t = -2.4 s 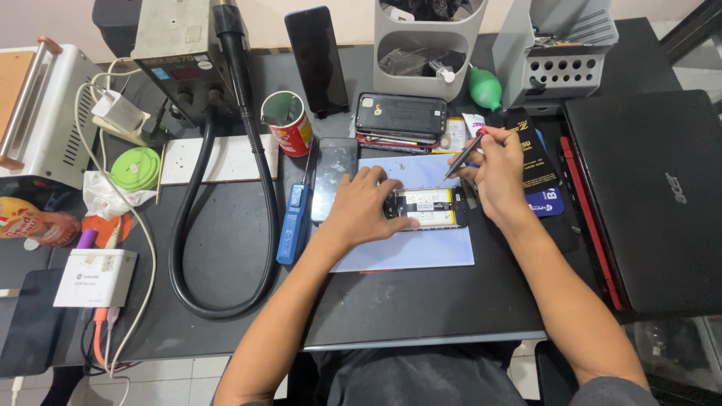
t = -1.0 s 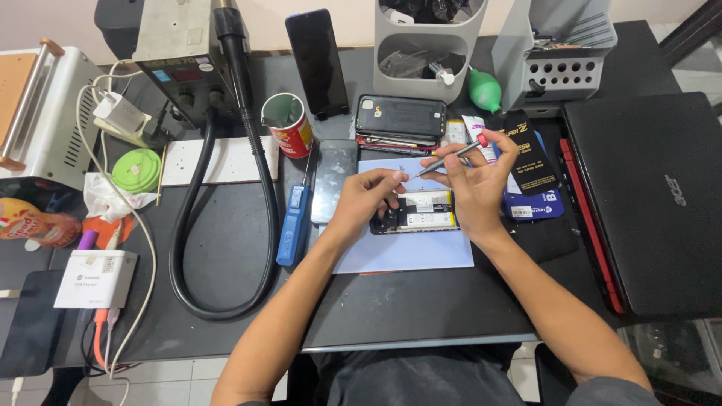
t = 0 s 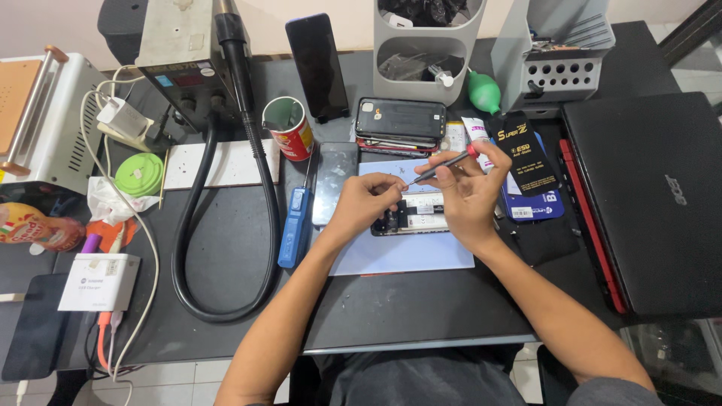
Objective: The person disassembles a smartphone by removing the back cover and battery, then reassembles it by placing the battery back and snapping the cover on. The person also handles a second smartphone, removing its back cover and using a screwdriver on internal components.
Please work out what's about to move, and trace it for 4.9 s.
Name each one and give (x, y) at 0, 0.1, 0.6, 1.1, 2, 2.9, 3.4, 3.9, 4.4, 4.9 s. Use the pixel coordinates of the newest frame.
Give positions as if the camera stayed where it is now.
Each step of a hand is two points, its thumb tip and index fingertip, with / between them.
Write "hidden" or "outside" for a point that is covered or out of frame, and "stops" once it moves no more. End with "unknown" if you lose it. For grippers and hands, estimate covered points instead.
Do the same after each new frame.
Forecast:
precision screwdriver with red cap: (443, 166) (447, 163) (442, 167) (450, 161) (452, 159) (427, 173) (414, 183) (407, 190) stops
left hand: (399, 189)/(404, 187) (401, 190)/(405, 188) (397, 192)/(403, 190) (400, 183)/(401, 183) (380, 167)/(371, 178) (384, 250)/(386, 195) (390, 245)/(389, 195) stops
right hand: (439, 170)/(469, 147) (442, 167)/(473, 141) (439, 171)/(467, 146) (451, 161)/(480, 136) (453, 156)/(482, 134) (421, 178)/(444, 147) (409, 193)/(425, 160) (408, 197)/(419, 166) (398, 206)/(405, 173) (400, 208)/(406, 175)

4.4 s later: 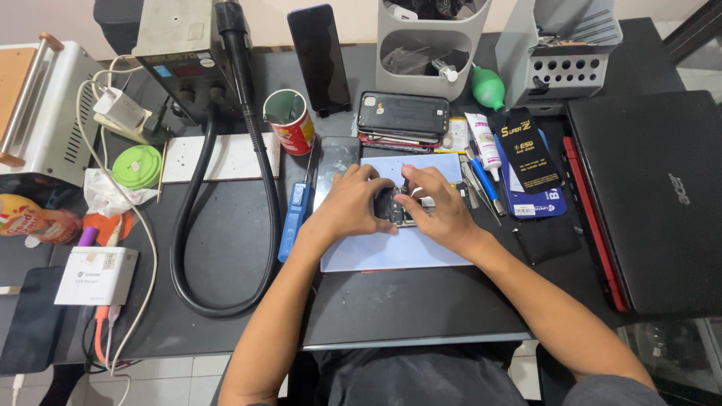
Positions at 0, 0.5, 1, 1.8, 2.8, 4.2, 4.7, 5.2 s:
precision screwdriver with red cap: (405, 186) (406, 185) (406, 187) (407, 186) (405, 186) (406, 184) (416, 175) (431, 161)
left hand: (394, 237)/(391, 186) (393, 236)/(392, 187) (396, 236)/(392, 187) (395, 237)/(393, 188) (394, 204)/(389, 193) (390, 199)/(389, 193) (394, 210)/(396, 201) (389, 193)/(388, 191)
right hand: (398, 202)/(407, 168) (401, 204)/(407, 171) (400, 204)/(408, 174) (405, 204)/(410, 168) (405, 204)/(408, 165) (403, 203)/(412, 163) (414, 193)/(430, 146) (425, 178)/(453, 129)

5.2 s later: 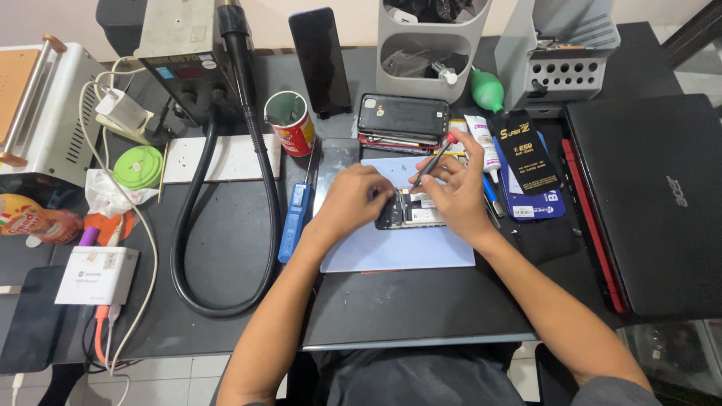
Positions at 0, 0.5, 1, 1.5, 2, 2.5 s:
precision screwdriver with red cap: (431, 164) (417, 183) (440, 155) stops
left hand: (389, 194)/(388, 193) (384, 186)/(377, 185) (382, 181)/(386, 175) (392, 173)/(396, 169) (393, 173)/(403, 165) (390, 170)/(397, 161)
right hand: (424, 180)/(452, 131) (416, 203)/(415, 150) (431, 166)/(461, 127) stops

